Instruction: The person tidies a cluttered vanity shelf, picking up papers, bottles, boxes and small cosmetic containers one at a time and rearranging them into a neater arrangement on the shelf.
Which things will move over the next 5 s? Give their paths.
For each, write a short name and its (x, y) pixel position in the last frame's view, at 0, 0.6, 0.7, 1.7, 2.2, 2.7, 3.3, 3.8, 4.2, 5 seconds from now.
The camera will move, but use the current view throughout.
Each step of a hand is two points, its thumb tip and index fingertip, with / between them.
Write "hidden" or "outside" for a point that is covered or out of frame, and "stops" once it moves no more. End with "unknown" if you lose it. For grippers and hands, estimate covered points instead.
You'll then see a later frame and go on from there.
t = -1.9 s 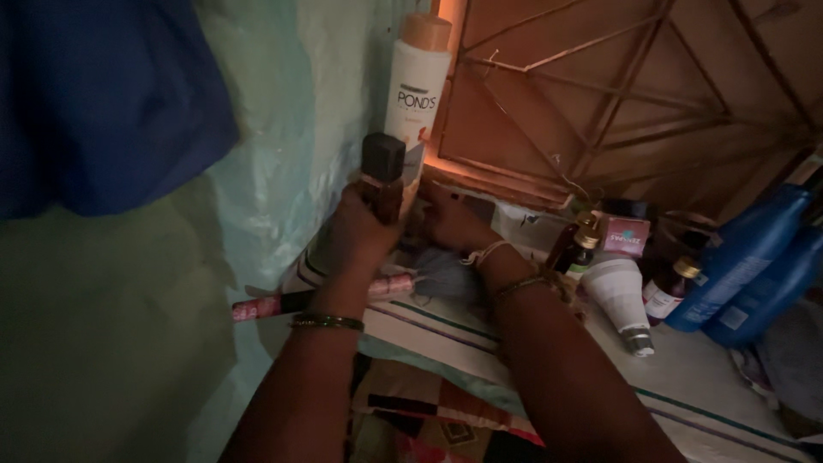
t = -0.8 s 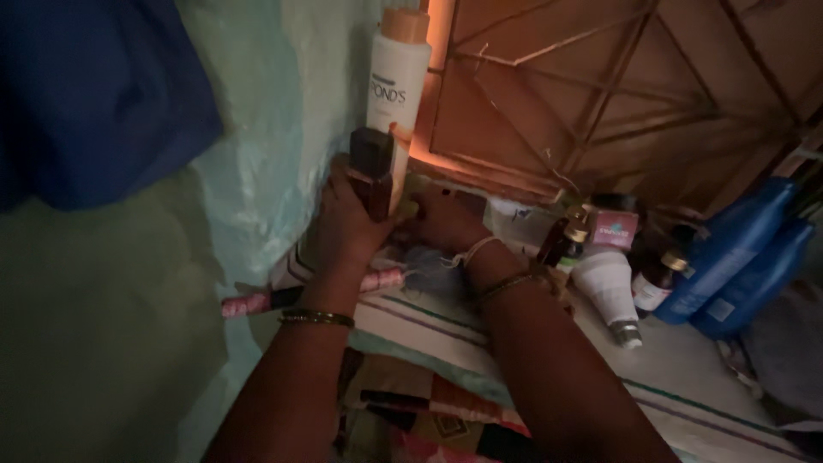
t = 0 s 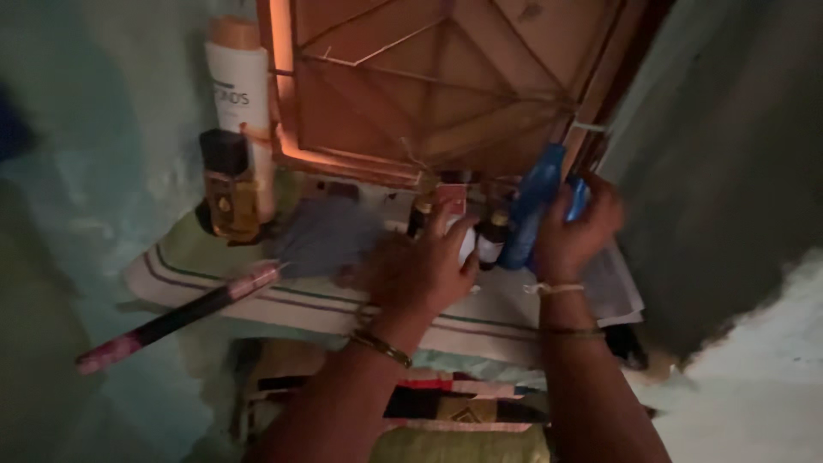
grey duster with pink and black handle: (244, 286) (244, 286) (244, 286) (244, 286) (244, 286) (244, 286) (244, 286) (244, 286) (244, 286) (161, 322)
smaller blue plastic bottle: (570, 208) (561, 211) (559, 212) (573, 201) (568, 197) (564, 196) (570, 196) (572, 192) (567, 189) (561, 231)
crumpled brown cloth: (375, 268) (375, 268) (375, 268) (375, 268) (375, 268) (374, 264) (405, 271) (404, 265) (388, 249) (399, 260)
left hand: (473, 256)/(473, 218) (467, 259)/(467, 227) (467, 266)/(467, 230) (461, 259)/(454, 224) (454, 255)/(444, 211) (409, 243)/(390, 234) (421, 268)/(414, 252) (440, 281)/(411, 240) (423, 267)/(387, 205) (271, 278)/(245, 255)
right hand: (561, 192)/(581, 174) (540, 217)/(588, 193) (534, 222)/(580, 201) (513, 200)/(566, 171) (503, 207)/(556, 183) (505, 214)/(558, 186) (518, 212)/(567, 188) (522, 210)/(573, 185) (518, 209)/(569, 181) (290, 280)/(296, 259)

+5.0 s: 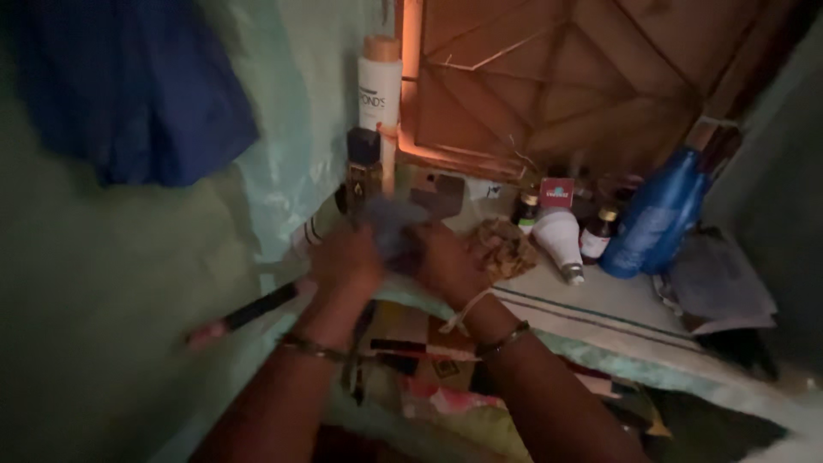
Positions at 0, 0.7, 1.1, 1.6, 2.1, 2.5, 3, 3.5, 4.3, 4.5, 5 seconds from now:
crumpled brown cloth: (499, 251) (498, 250) (485, 231) (439, 230) (427, 240) (484, 259) (444, 252) (473, 265) (430, 212) (446, 242) (528, 289)
left hand: (383, 258)/(364, 236) (431, 248)/(432, 232) (416, 242)/(414, 224) (400, 212)/(403, 208) (410, 212)/(409, 211) (416, 211)/(426, 219) (432, 213)/(440, 229) (439, 220)/(451, 229) (410, 206)/(423, 203) (421, 210)/(431, 214) (468, 261)/(453, 241)
right hand: (399, 261)/(405, 243) (456, 275)/(472, 262) (457, 236)/(455, 234) (405, 247)/(401, 241) (392, 277)/(393, 249) (516, 283)/(505, 264) (415, 283)/(408, 262) (465, 300)/(459, 281) (413, 234)/(413, 222) (438, 268)/(434, 257) (529, 320)/(522, 294)

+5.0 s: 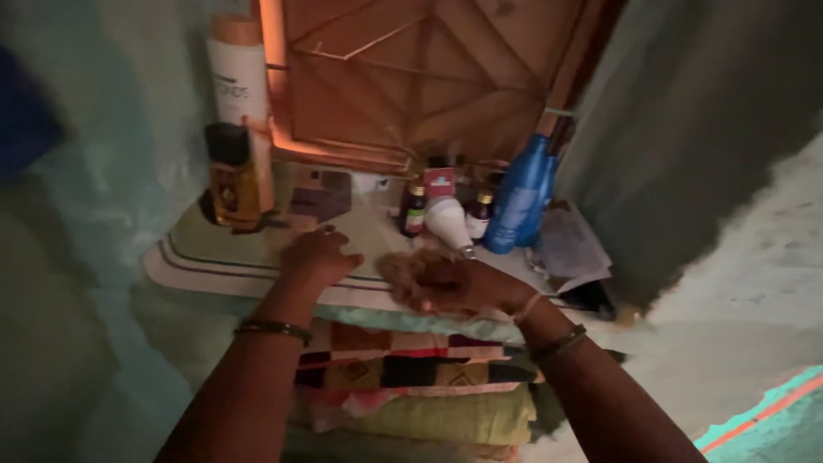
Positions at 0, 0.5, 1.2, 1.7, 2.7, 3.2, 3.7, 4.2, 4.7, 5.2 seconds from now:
small dark bottle with green label: (414, 211) (410, 203) (368, 206) (256, 218) (228, 214) (224, 212) (221, 210) (221, 214) stops
small white and red carton: (440, 183) (440, 183) (440, 183) (440, 183) (440, 183) (436, 181) (432, 180) (413, 198) (357, 197) (354, 212)
left hand: (360, 257)/(344, 239) (406, 226)/(390, 199) (380, 221)/(354, 199) (273, 223)/(246, 200) (266, 220)/(206, 186) (284, 227)/(254, 171) (244, 229)/(194, 188) (284, 226)/(265, 181) (335, 228)/(318, 192) (342, 235)/(333, 206)
right hand: (424, 306)/(415, 283) (410, 234)/(405, 228) (395, 245)/(396, 239) (383, 269)/(396, 266) (396, 262)/(407, 263) (433, 195)/(433, 163) (441, 198)/(455, 166) (413, 210)/(426, 171) (385, 234)/(392, 193) (389, 223)/(382, 190)

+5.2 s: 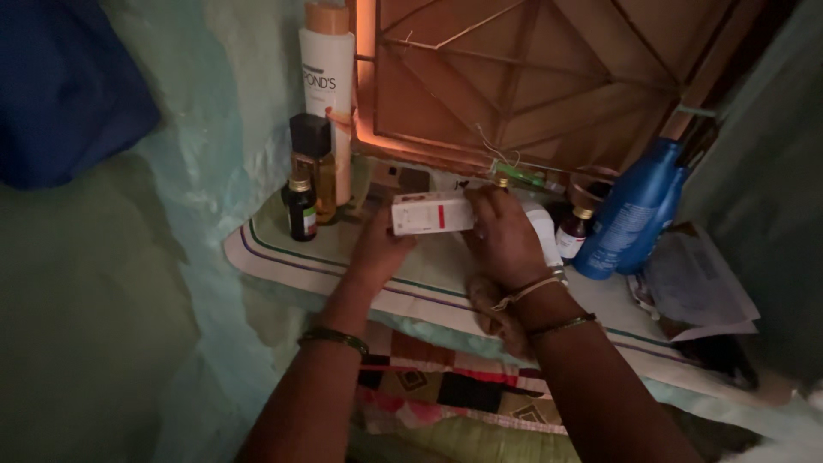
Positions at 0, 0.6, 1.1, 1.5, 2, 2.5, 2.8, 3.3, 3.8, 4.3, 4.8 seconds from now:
small white and red carton: (433, 213) (435, 210) (412, 195) (359, 208) (348, 210) (348, 195) (367, 205) (353, 208) (353, 207) (345, 206) (337, 208)
left hand: (419, 234)/(413, 203) (416, 238)/(403, 202) (412, 218)/(392, 206) (323, 219)/(267, 186) (319, 223)/(294, 188) (312, 222)/(283, 188) (311, 227)/(284, 193) (316, 224)/(295, 204) (320, 224)/(297, 202) (311, 222)/(284, 193) (315, 228)/(281, 193)
right hand: (470, 228)/(467, 192) (469, 224)/(472, 192) (410, 207)/(434, 181) (359, 226)/(363, 194) (358, 245)/(354, 223) (372, 222)/(373, 183) (379, 210)/(393, 163) (370, 211)/(381, 180) (368, 242)/(366, 201) (361, 246)/(361, 209) (353, 248)/(358, 222)

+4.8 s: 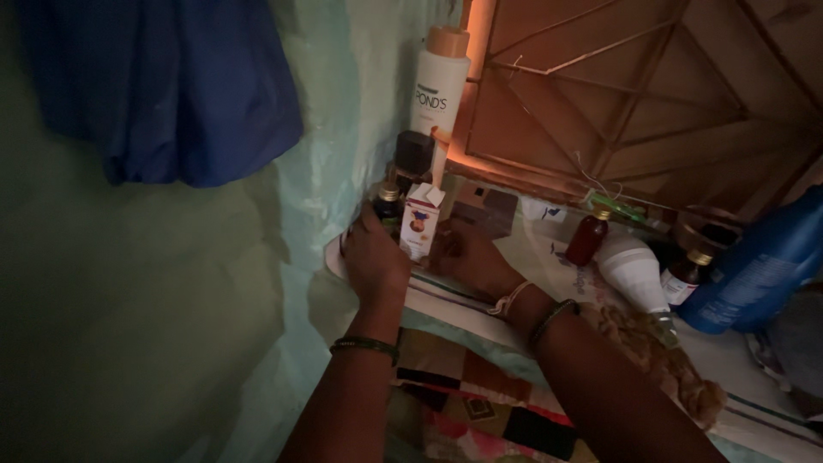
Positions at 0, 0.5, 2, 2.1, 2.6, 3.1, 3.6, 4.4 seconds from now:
small white and red carton: (419, 223) (417, 219) (418, 215) (418, 216) (420, 216) (418, 214) (413, 213) (408, 211)
small red syrup bottle with gold cap: (588, 238) (588, 238) (448, 241) (448, 244) (447, 237) (445, 234) (440, 235) (438, 233)
left hand: (392, 239)/(365, 202) (398, 235)/(365, 201) (428, 245)/(397, 203) (429, 243)/(399, 204) (433, 246)/(402, 202) (426, 249)/(398, 203) (419, 242)/(387, 198) (419, 241)/(370, 187)
right hand: (427, 262)/(433, 237) (421, 263)/(436, 234) (453, 227)/(454, 205) (461, 224)/(458, 202) (442, 236)/(451, 200) (440, 260)/(443, 223) (443, 264)/(434, 224) (441, 256)/(438, 220)

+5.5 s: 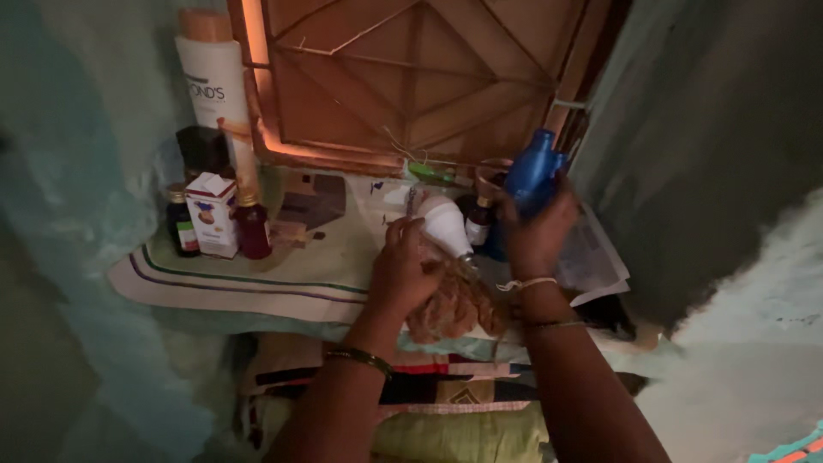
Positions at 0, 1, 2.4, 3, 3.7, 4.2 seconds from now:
large blue plastic bottle: (525, 186) (538, 196) (539, 206) stops
crumpled brown cloth: (453, 309) (453, 309) (381, 224) (376, 258) (346, 254) (458, 292)
left hand: (440, 264)/(421, 224) (392, 277)/(370, 250) (376, 283)/(329, 227) (362, 249)/(346, 258) (353, 240)/(348, 247) (367, 282)/(345, 247)
right hand: (504, 198)/(562, 173) (490, 219)/(520, 182) (383, 241)/(391, 225) (349, 289)/(355, 265) (310, 308)/(315, 266) (457, 299)/(443, 273)

